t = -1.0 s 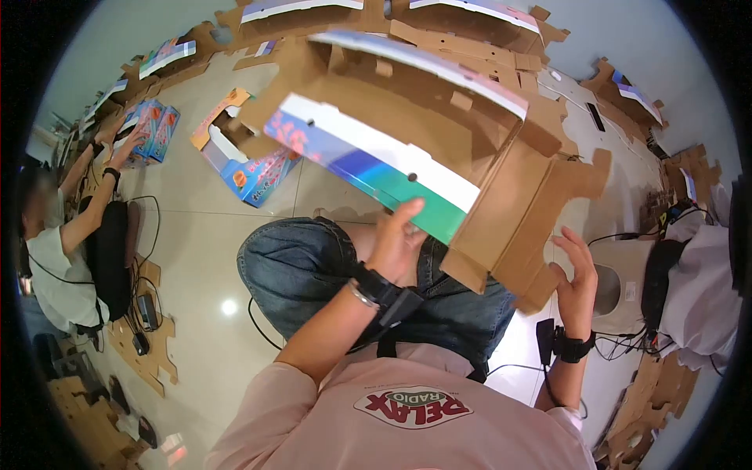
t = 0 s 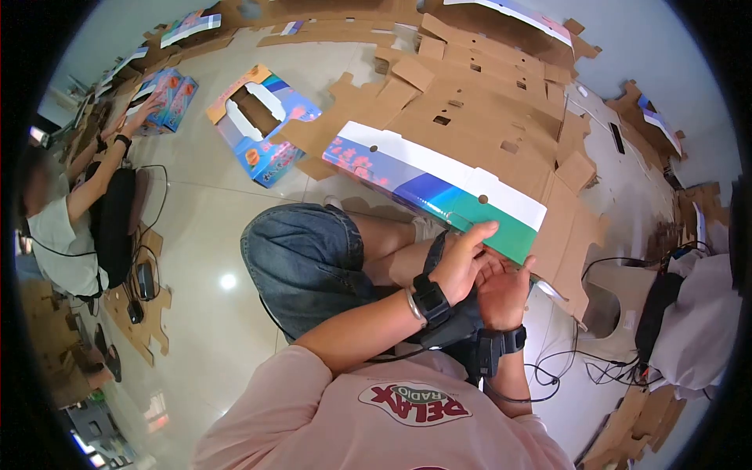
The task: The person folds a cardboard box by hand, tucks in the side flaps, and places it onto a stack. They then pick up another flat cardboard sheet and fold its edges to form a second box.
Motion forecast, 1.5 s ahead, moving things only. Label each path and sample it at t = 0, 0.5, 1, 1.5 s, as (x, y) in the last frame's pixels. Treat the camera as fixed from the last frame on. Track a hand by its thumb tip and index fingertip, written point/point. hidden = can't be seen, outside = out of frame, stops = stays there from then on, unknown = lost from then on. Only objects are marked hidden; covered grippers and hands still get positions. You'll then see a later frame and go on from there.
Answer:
unfolded cardboard box sheet with colorful printed flaps: (452, 159) (451, 178) (476, 187) (519, 139)
left hand: (490, 226)/(494, 218) (382, 218)/(403, 218) (322, 172)/(355, 188) (377, 119)/(399, 112)
right hand: (533, 257)/(498, 245) (536, 267)/(522, 254) (561, 279)/(549, 263) (623, 208)/(597, 201)

